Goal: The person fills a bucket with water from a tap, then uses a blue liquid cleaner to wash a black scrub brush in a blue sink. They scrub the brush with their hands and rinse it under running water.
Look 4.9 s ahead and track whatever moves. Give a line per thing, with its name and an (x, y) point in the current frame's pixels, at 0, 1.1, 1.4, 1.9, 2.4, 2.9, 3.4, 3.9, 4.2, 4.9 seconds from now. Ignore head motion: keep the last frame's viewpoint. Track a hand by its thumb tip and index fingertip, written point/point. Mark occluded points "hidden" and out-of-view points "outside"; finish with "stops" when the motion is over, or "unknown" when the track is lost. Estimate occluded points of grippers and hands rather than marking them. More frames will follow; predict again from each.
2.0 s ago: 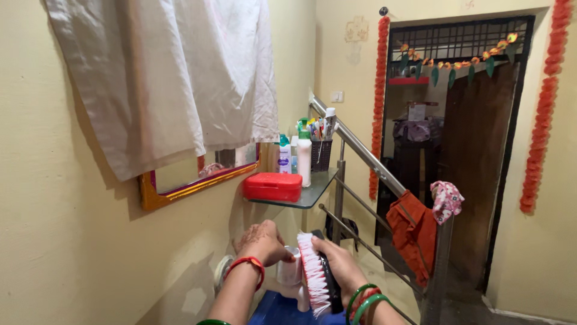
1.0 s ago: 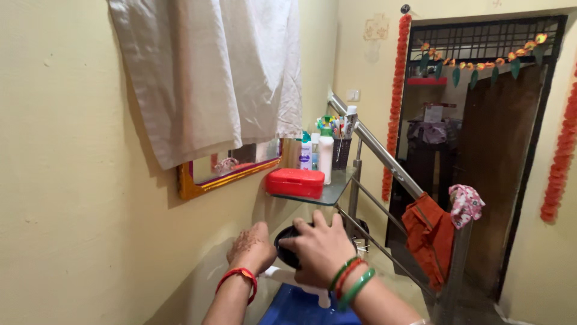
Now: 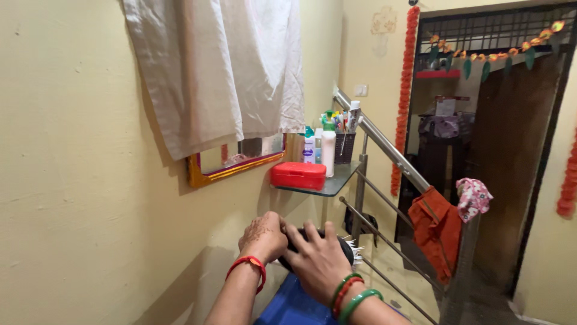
black scrub brush with white and red bristles: (320, 252) (304, 257) (305, 256) (310, 258) (341, 238) (343, 272) (324, 261) (331, 261) (355, 285) (378, 248)
left hand: (283, 236)/(283, 227) (275, 245)/(276, 226) (279, 239)/(279, 229) (288, 235)/(282, 235) (292, 209)/(287, 213) (302, 215)/(297, 214) (300, 219)/(296, 219) (300, 233)/(296, 230) (337, 244)/(315, 229) (327, 231)/(314, 226)
right hand: (301, 268)/(288, 249) (281, 272)/(282, 257) (276, 262)/(274, 237) (283, 268)/(279, 245) (316, 252)/(299, 230) (315, 284)/(299, 276) (291, 289)/(283, 266) (308, 290)/(292, 264) (335, 310)/(317, 296) (367, 265)/(360, 227)

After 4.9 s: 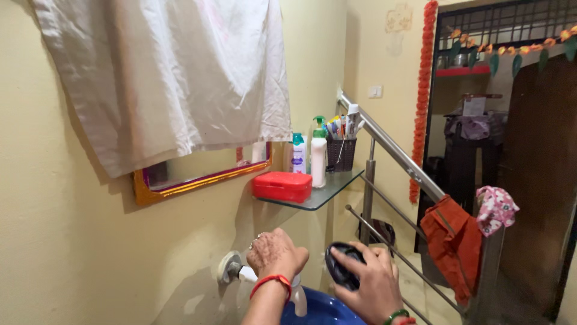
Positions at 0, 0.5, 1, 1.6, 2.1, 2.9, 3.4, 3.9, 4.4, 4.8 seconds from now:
black scrub brush with white and red bristles: (350, 271) (335, 272) (320, 283) (307, 272) (299, 256) (292, 266) (287, 279) (283, 262) (290, 255) (289, 247)
left hand: (293, 250)/(283, 244) (302, 260)/(291, 255) (296, 271)/(283, 250) (280, 239)/(278, 232) (271, 234)/(271, 224) (272, 240)/(269, 233) (279, 239)/(277, 239) (265, 225)/(267, 232) (261, 230)/(261, 239) (263, 223)/(262, 231)
right hand: (337, 289)/(331, 247) (317, 269)/(325, 239) (312, 258)/(307, 257) (306, 246)/(312, 236) (282, 272)/(288, 229) (273, 278)/(262, 254) (270, 293)/(261, 262) (269, 287)/(264, 251) (275, 265)/(272, 237) (273, 260)/(269, 242)

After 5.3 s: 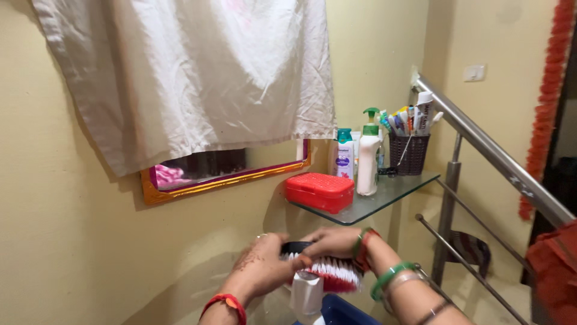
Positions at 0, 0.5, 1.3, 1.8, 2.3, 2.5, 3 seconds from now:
black scrub brush with white and red bristles: (322, 265) (329, 304) (340, 312) (349, 295) (350, 308) outside outside
left hand: (308, 264)/(289, 248) (316, 288)/(287, 261) (325, 282)/(304, 257) (326, 283)/(307, 258) (336, 289)/(314, 265) (332, 288)/(313, 266) (330, 300)/(317, 273)
right hand: (302, 261)/(299, 266) (322, 300)/(311, 300) (339, 275)/(327, 281) (355, 262)/(352, 262) (359, 281)/(376, 280) (337, 310)/(383, 307) (342, 313)/(385, 319)

